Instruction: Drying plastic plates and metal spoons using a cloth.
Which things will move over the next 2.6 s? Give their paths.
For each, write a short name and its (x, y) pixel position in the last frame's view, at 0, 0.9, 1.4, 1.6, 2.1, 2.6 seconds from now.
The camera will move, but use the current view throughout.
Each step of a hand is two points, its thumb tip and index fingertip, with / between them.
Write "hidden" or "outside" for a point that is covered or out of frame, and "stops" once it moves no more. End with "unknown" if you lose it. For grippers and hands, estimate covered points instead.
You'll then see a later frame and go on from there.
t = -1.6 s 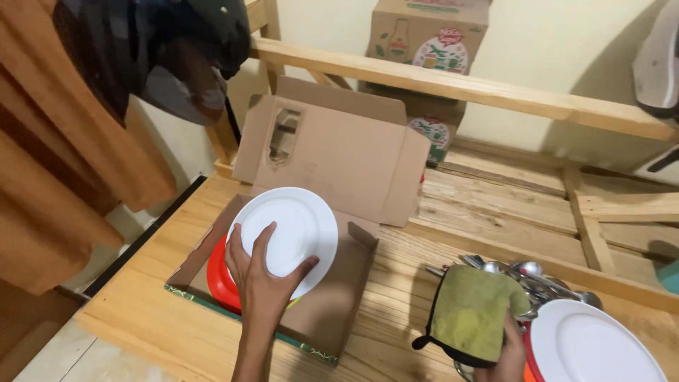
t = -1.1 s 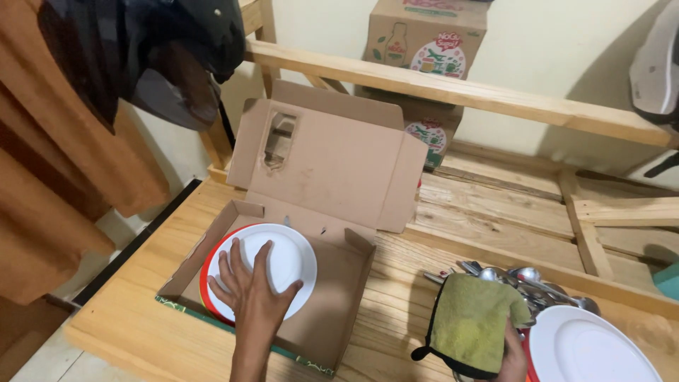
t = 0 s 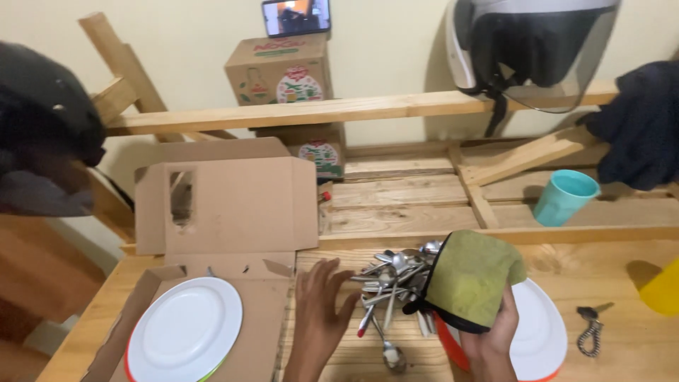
white plastic plate: (520, 328) (520, 328) (505, 317) (514, 313) (446, 292) (365, 287)
green cloth with black trim: (471, 279) (588, 298) (588, 296) (602, 300) (571, 297) (369, 295)
left hand: (357, 295)/(349, 274) (542, 348)/(514, 275) (537, 367)/(510, 274) (543, 356)/(505, 268) (442, 312)/(432, 254) (317, 287)/(365, 268)
right hand: (503, 279)/(484, 259) (638, 305)/(615, 278) (628, 305)/(609, 280) (645, 311)/(623, 282) (613, 310)/(591, 278) (381, 279)/(383, 261)

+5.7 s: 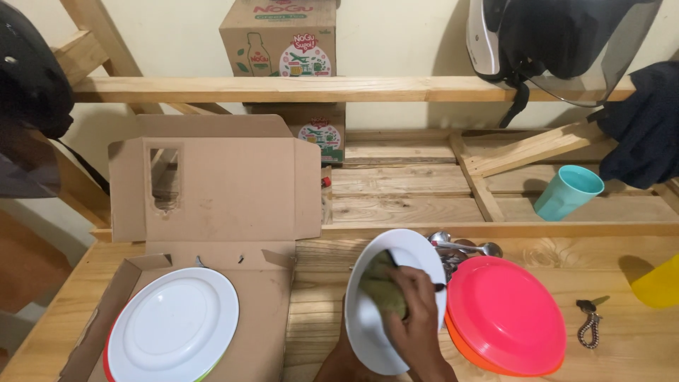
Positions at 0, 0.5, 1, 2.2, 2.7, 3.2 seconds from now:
white plastic plate: hidden hidden (383, 296) hidden hidden (398, 306)
green cloth with black trim: (384, 289) (357, 317) (422, 279) (362, 303) (398, 284) (385, 298)
right hand: (396, 306)/(396, 269) (354, 335)/(354, 310) (419, 270)/(426, 260) (361, 325)/(359, 288) (399, 293)/(404, 259) (389, 309)/(393, 273)

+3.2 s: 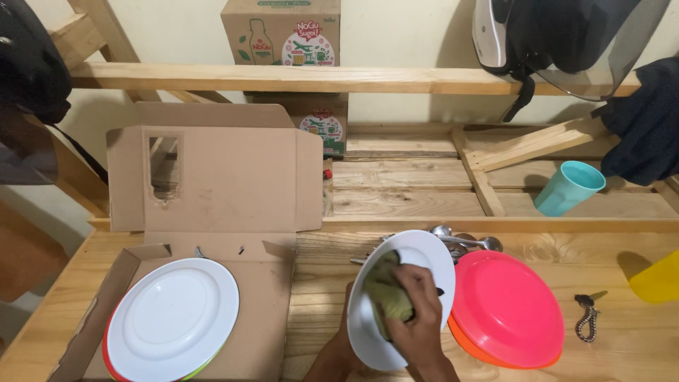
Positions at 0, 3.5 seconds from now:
white plastic plate: (401, 299) (359, 284)
green cloth with black trim: (388, 291) (401, 283)
left hand: (385, 320)/(411, 311) (372, 342)/(382, 332)
right hand: (392, 302)/(397, 266) (403, 280)/(404, 266)

